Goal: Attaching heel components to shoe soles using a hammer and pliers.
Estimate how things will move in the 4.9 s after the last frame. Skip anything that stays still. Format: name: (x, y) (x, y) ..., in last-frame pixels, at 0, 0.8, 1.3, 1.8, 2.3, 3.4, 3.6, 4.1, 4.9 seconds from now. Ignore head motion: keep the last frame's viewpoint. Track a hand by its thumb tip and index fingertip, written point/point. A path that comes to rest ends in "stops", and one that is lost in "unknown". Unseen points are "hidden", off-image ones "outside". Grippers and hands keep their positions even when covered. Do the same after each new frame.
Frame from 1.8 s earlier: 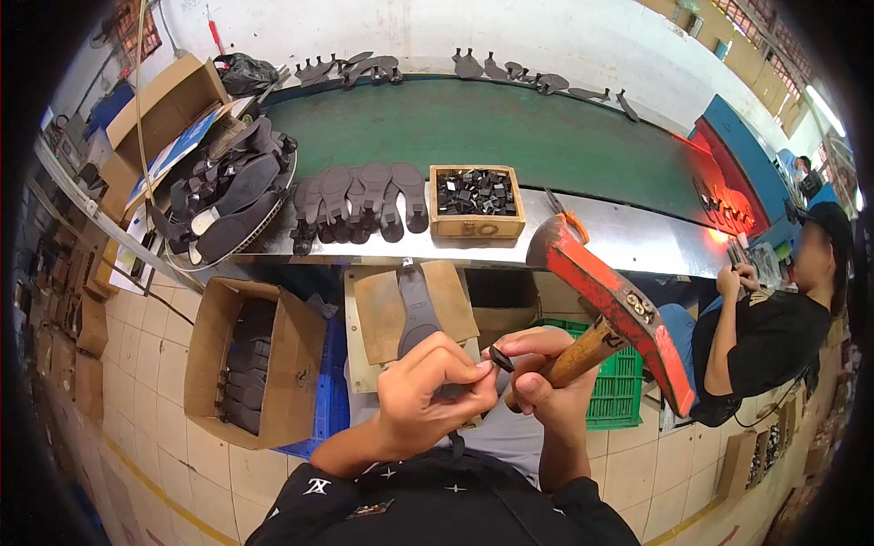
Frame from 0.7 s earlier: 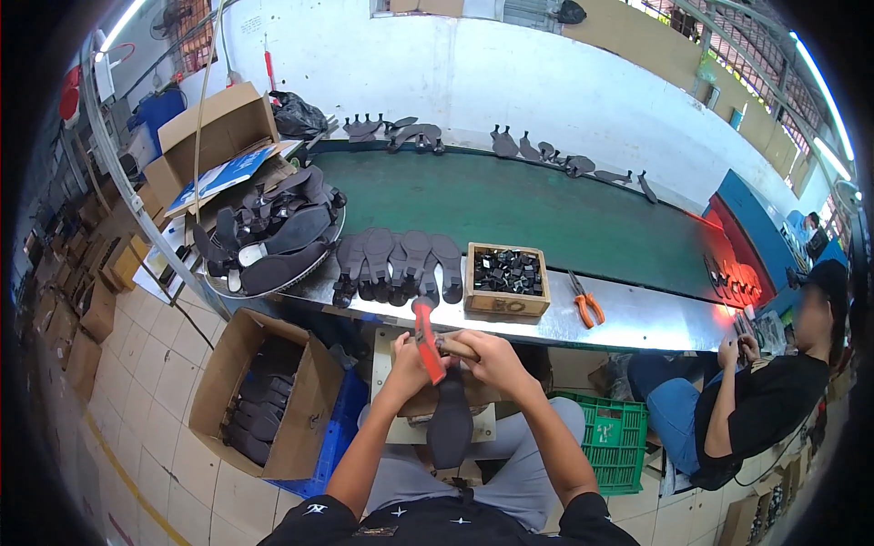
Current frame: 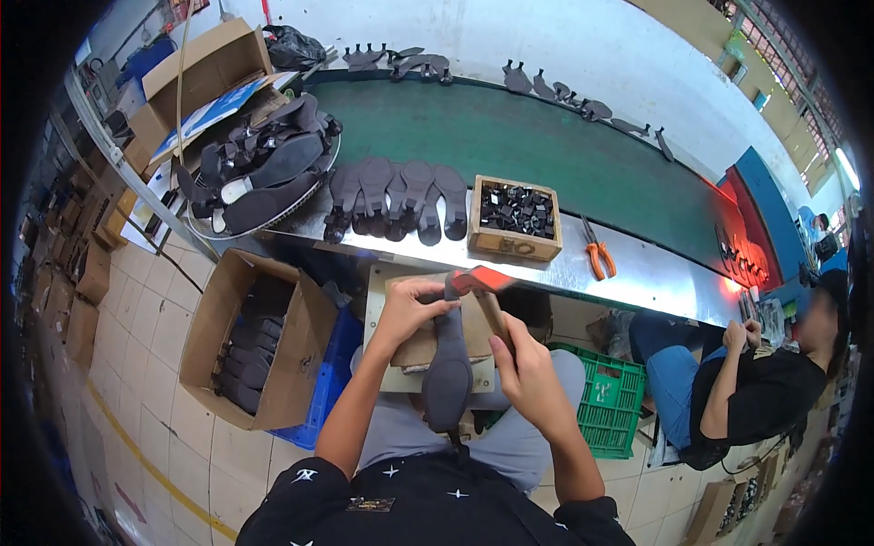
red-headed hammer with wooden handle: (488, 303) (480, 310) (504, 294) (451, 338) stops
orange-handled pliers: (597, 250) (597, 250) (597, 250) (597, 250) (597, 250) (594, 245) (606, 254) (556, 423) (541, 422)
dark high-heeled shoe sole: (448, 366) (451, 366) (444, 365) (440, 460) (425, 498) (459, 472) (464, 470) (483, 471) (472, 472)
small black heel tip: (452, 285) (448, 293) (445, 299) (470, 413) (513, 494) (478, 410) (482, 410) (502, 415) (491, 413)
left hand: (451, 304)/(450, 289) (455, 318)/(407, 252) (445, 314)/(446, 294) (470, 434)/(466, 437) (488, 507)/(497, 513) (478, 429)/(473, 438) (485, 426)/(489, 429) (503, 433)/(503, 442) (495, 426)/(499, 440)
right hand: (492, 341)/(494, 317) (487, 341)/(489, 321) (501, 325)/(504, 299) (475, 401)/(463, 376) (507, 505)/(507, 479) (586, 251)/(605, 246) (602, 258)/(606, 256) (570, 450)/(568, 448) (549, 460)/(553, 443)

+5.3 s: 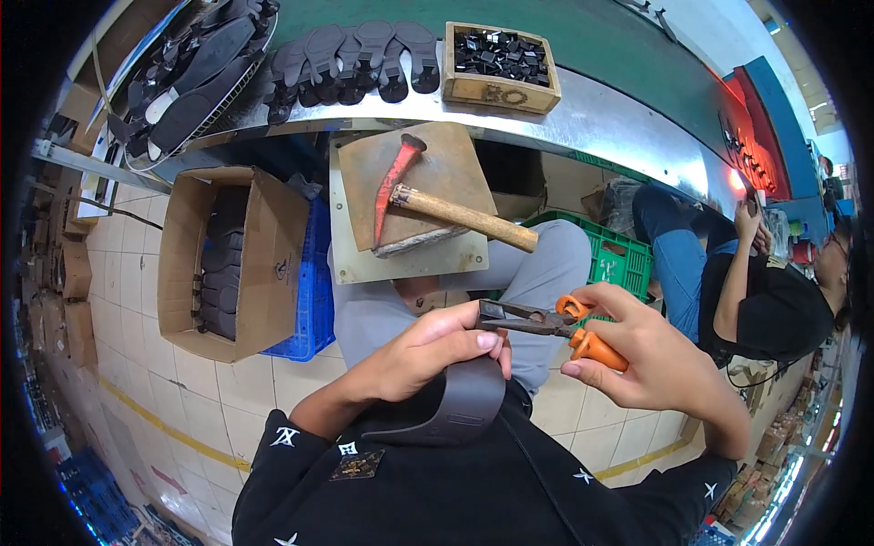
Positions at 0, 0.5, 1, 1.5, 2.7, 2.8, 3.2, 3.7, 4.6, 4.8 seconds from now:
orange-handled pliers: (563, 326) (561, 332) (555, 333) (585, 299) (600, 123) stops
dark high-heeled shoe sole: (462, 403) (460, 400) (455, 403) (459, 410) (472, 433) (475, 432) (481, 446) (498, 421) (389, 24) (393, 12)
small black heel tip: (490, 313) (488, 306) (478, 310) (479, 318) (505, 342) (504, 343) (503, 364) (516, 347) outside outside
left hand: (491, 335)/(501, 350) (490, 329)/(502, 348) (481, 327)/(491, 353) (480, 337)/(493, 354) (519, 373)/(518, 391) (518, 374)/(519, 392) (507, 383)/(520, 419) (526, 363)/(535, 390) (383, 17)/(379, 18) (381, 9)/(379, 7)
right hand: (567, 379)/(577, 343) (560, 383)/(576, 356) (551, 378)/(574, 357) (595, 339)/(602, 330) (554, 340)/(471, 350) (555, 336)/(472, 354) (552, 340)/(478, 371) (525, 355)/(491, 335) (552, 283)/(547, 278) (553, 283)/(553, 278)

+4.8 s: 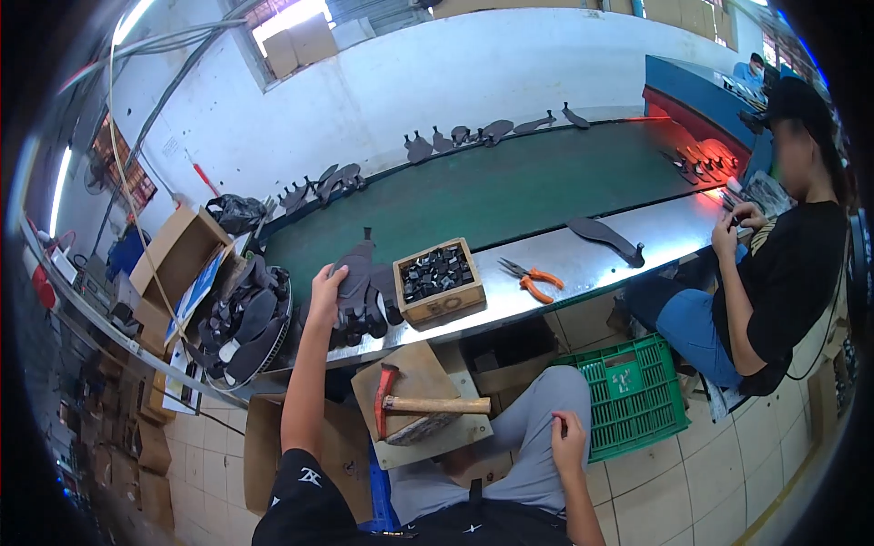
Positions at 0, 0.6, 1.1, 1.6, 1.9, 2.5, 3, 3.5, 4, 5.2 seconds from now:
red-headed hammer with wooden handle: (417, 404) (417, 404) (417, 404) (417, 404) (417, 404) (417, 404) (478, 408) (602, 440) (591, 432) (458, 399)
dark high-heeled shoe sole: (355, 269) (370, 288) (318, 248) (386, 305) (376, 310) stops
dark high-heeled shoe sole: (605, 238) (605, 238) (605, 238) (605, 238) (605, 238) (419, 442) (404, 444) (403, 401) stops
small black heel tip: (367, 231) (376, 255) (346, 195) (358, 220) (365, 235) (380, 264) stops
left hand: (348, 267)/(349, 264) (370, 299)/(360, 287) (299, 253)/(301, 247) (370, 316)/(370, 311) (341, 349)/(335, 333) (430, 410)/(413, 388) (366, 392)/(356, 374) (420, 274)/(422, 260) (435, 267)/(441, 257) (406, 427)/(404, 414)
right hand: (559, 421)/(558, 416) (558, 420)/(556, 416) (558, 420)/(556, 416) (563, 418)/(561, 413) (633, 267)/(643, 254) (423, 465)/(409, 434) (527, 428)/(520, 413) (580, 452)/(580, 457) (563, 442)/(563, 446) (419, 418)/(423, 412)

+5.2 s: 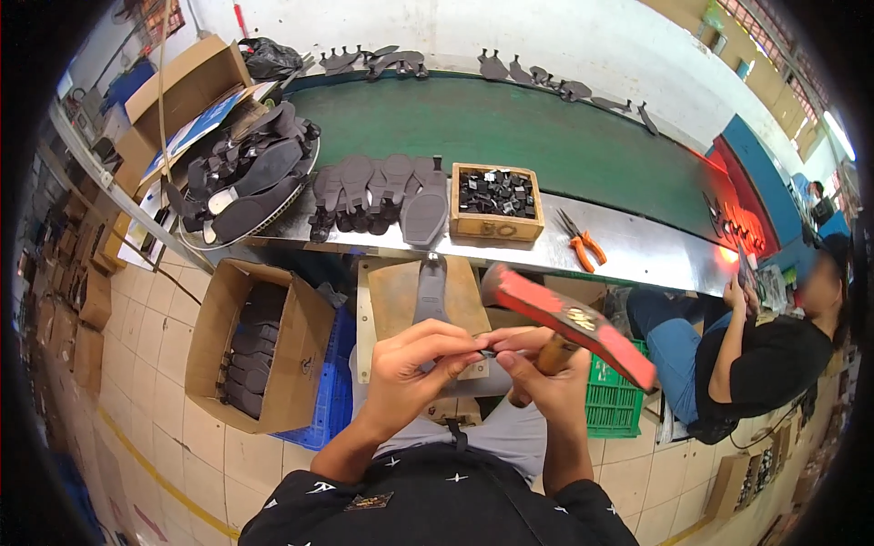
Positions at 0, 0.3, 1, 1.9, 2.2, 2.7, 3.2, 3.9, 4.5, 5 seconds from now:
red-headed hammer with wooden handle: (560, 347) (515, 317) (471, 258) (457, 260) (478, 285) (460, 294) (474, 292) (450, 296) (453, 317) (453, 317)
dark high-heeled shoe sole: (430, 298) (430, 298) (446, 349) (445, 350) (446, 350) (447, 354) (445, 354) (439, 445) (430, 505) (431, 499)
small black heel tip: (486, 352) (462, 333) (434, 279) (436, 282) (436, 282) (435, 283) (434, 285) (458, 380) (491, 473) (494, 477)
left hand: (471, 360)/(480, 344) (457, 338)/(448, 306) (438, 290)/(429, 277) (438, 292)/(434, 274) (439, 295)/(435, 279) (437, 296)/(435, 280) (439, 309)/(389, 245) (457, 399)/(447, 393) (475, 490)/(484, 495) (478, 494)/(480, 512)
right hand: (500, 355)/(503, 348) (473, 336)/(474, 331) (447, 275)/(449, 272) (457, 284)/(454, 263) (480, 308)/(475, 287) (463, 313)/(465, 297) (468, 317)/(465, 286) (453, 315)/(449, 290) (495, 483)/(479, 456) (496, 496)/(494, 467)

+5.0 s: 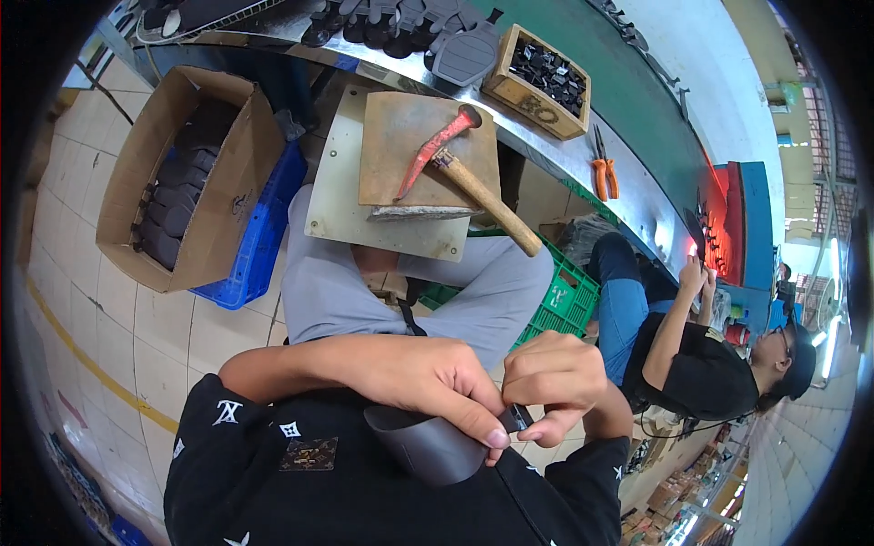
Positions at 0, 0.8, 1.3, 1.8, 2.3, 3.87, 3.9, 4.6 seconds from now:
dark high-heeled shoe sole: (434, 444) (447, 344) outside (459, 9) stops
dark high-heeled shoe sole: hidden (654, 202) (654, 202) (654, 202) (654, 202) (656, 203) (656, 202) (416, 105)
small black heel tip: (516, 418) (474, 246) hidden hidden hidden hidden hidden hidden
left hand: (507, 445)/(487, 460) (470, 279)/(471, 265) outside (431, 78)/(428, 67) (509, 425)/(489, 431) (479, 409)/(484, 411) (482, 407)/(488, 412) (478, 167)/(520, 125)
right hand: (516, 443)/(508, 399) (556, 266)/(535, 270) (516, 285)/(503, 285) (515, 283)/(502, 283) (516, 279)/(503, 279) (652, 236)/(666, 232) (661, 236)/(677, 232) (525, 207)/(582, 137)

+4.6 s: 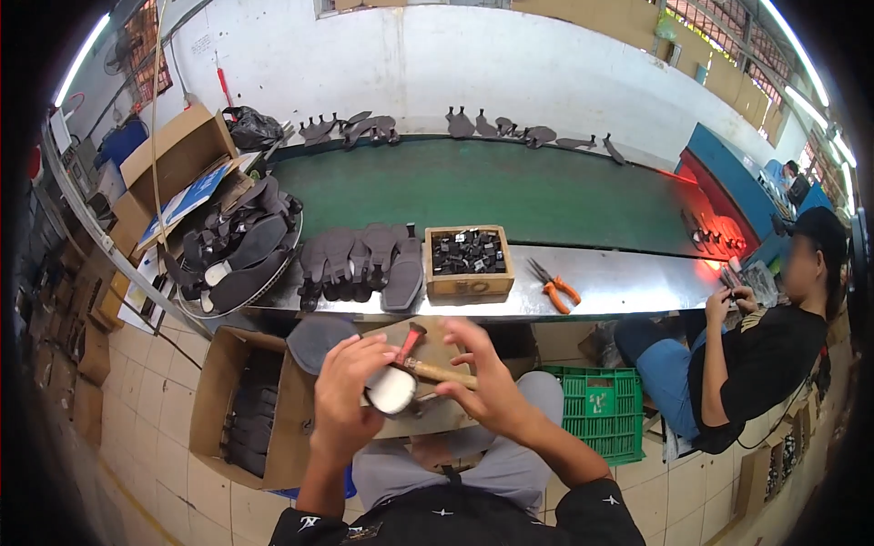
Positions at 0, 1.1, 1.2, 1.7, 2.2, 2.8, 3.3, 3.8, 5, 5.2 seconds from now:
red-headed hammer with wooden handle: (430, 370) (587, 438) (588, 430) (568, 380) (480, 311) (421, 321) (445, 309) (439, 329) (469, 318) (430, 335)
dark high-heeled shoe sole: (348, 362) (419, 386) (419, 386) (419, 386) (414, 385) (426, 396) (426, 397) (426, 400) (427, 402) (439, 459)
small black heel tip: hidden hidden hidden (498, 376) (404, 325) (404, 334) (412, 330) (412, 334) (416, 342) (437, 394)
left hand: (393, 379)/(387, 355) (453, 240)/(450, 241) (467, 247)/(464, 246) (475, 388)/(486, 374) (413, 338)/(398, 308) (415, 340)/(407, 325) (418, 341)/(412, 325) (416, 343)/(413, 327) (415, 354)/(412, 335) (437, 412)/(432, 402)
right hand: (437, 385)/(450, 322) (565, 433)/(553, 431) (568, 422)/(556, 419) (511, 391)/(508, 368) (448, 339)/(446, 327) (427, 333)/(422, 320) (438, 338)/(435, 326) (440, 358)/(437, 337) (464, 342)/(460, 331) (439, 351)/(440, 332)

